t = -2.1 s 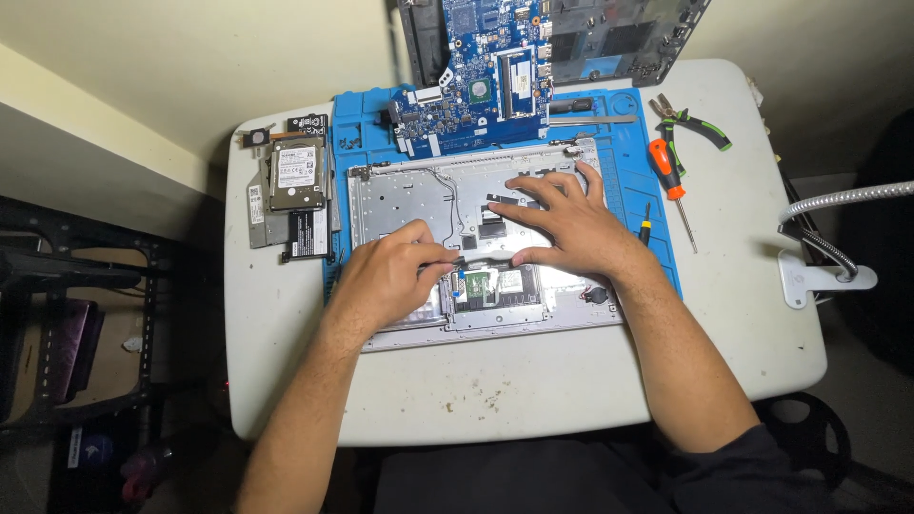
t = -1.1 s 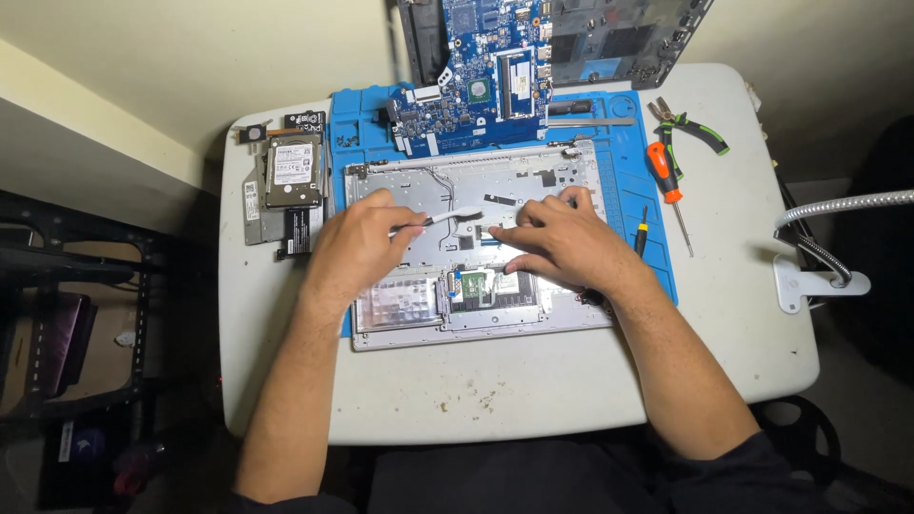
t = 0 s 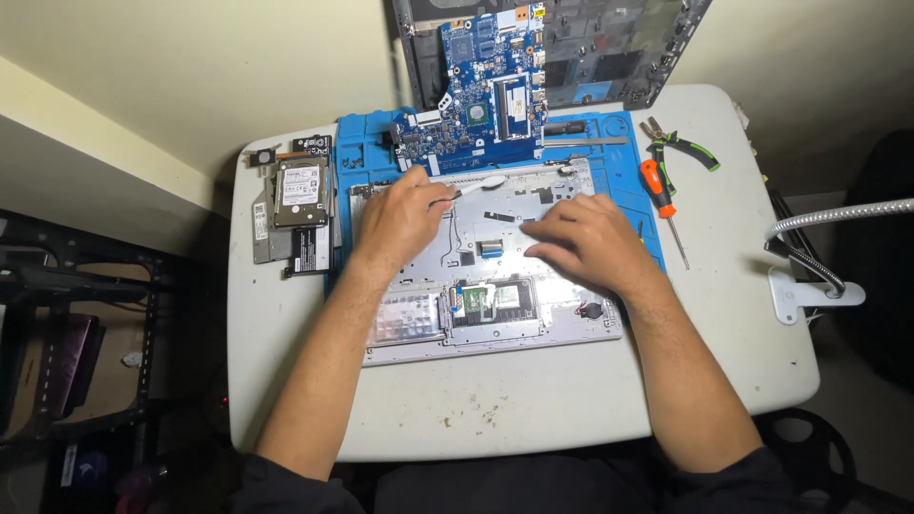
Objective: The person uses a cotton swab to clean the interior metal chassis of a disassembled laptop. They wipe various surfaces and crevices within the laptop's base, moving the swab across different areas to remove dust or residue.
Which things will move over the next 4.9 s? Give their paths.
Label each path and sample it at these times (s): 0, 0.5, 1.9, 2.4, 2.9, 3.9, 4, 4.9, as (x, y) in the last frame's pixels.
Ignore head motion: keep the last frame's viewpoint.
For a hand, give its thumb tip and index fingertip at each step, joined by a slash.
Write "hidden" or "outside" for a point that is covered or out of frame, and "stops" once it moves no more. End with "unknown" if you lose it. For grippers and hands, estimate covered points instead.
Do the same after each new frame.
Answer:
white and black cleaning brush: (461, 191) (534, 258) (511, 330) (556, 330) (555, 352) (586, 337) (563, 341) (507, 347)
left hand: (447, 210)/(451, 208) (512, 253)/(517, 253) (488, 341)/(498, 343) (533, 345)/(544, 347) (538, 349)/(547, 343) (539, 347)/(574, 327) (518, 352)/(553, 333) (468, 358)/(500, 343)
right hand: (524, 253)/(527, 230) (581, 205)/(580, 186) stops

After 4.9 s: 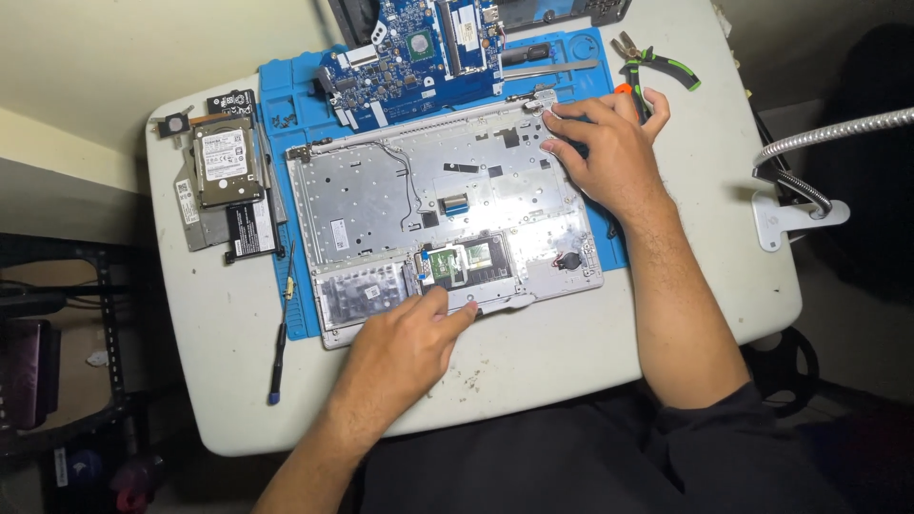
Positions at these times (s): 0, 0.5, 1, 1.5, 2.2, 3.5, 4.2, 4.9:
white and black cleaning brush: (481, 308) (569, 282) (570, 283) (553, 240) (499, 188) (392, 332) (349, 334) (341, 332)
left hand: (441, 326)/(473, 306) (521, 299)/(556, 275) (521, 302)/(557, 275) (515, 255)/(539, 235) (475, 205)/(489, 197) (367, 344)/(383, 332) (323, 349)/(335, 336) (322, 345)/(327, 334)
right hand: (541, 142)/(544, 122) (541, 142)/(542, 122) (542, 141)/(543, 121) (543, 143)/(544, 121) (556, 132)/(548, 124) (562, 132)/(543, 122) stops

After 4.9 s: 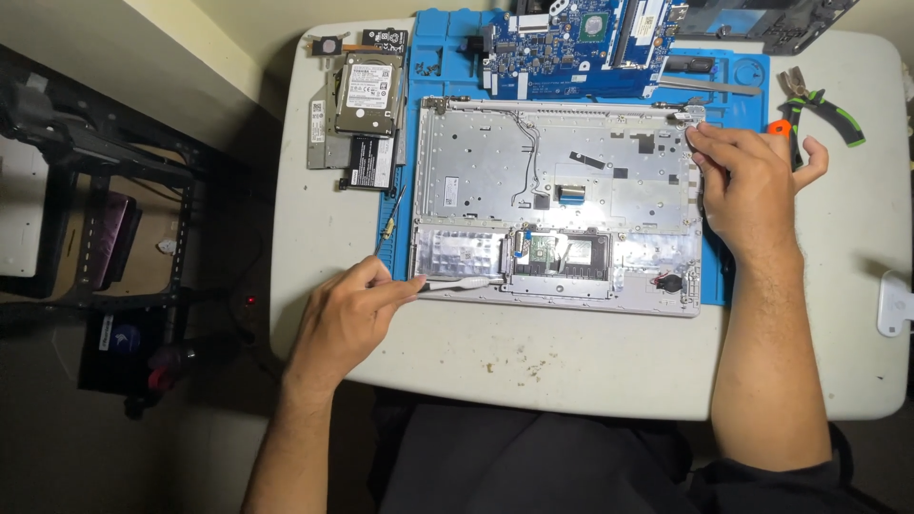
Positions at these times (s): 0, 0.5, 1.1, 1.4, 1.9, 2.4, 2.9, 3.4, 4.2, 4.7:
white and black cleaning brush: (433, 286) (381, 283) (387, 237) (387, 237) (402, 154) (418, 155) (459, 199) (427, 157) (410, 148) (471, 169)
left hand: (412, 292)/(420, 283) (365, 291)/(373, 281) (366, 255)/(373, 243) (371, 258)/(372, 241) (389, 185)/(394, 165) (415, 188)/(413, 171) (442, 214)/(445, 196) (412, 182)/(419, 154) (397, 183)/(402, 162) (450, 194)/(465, 175)

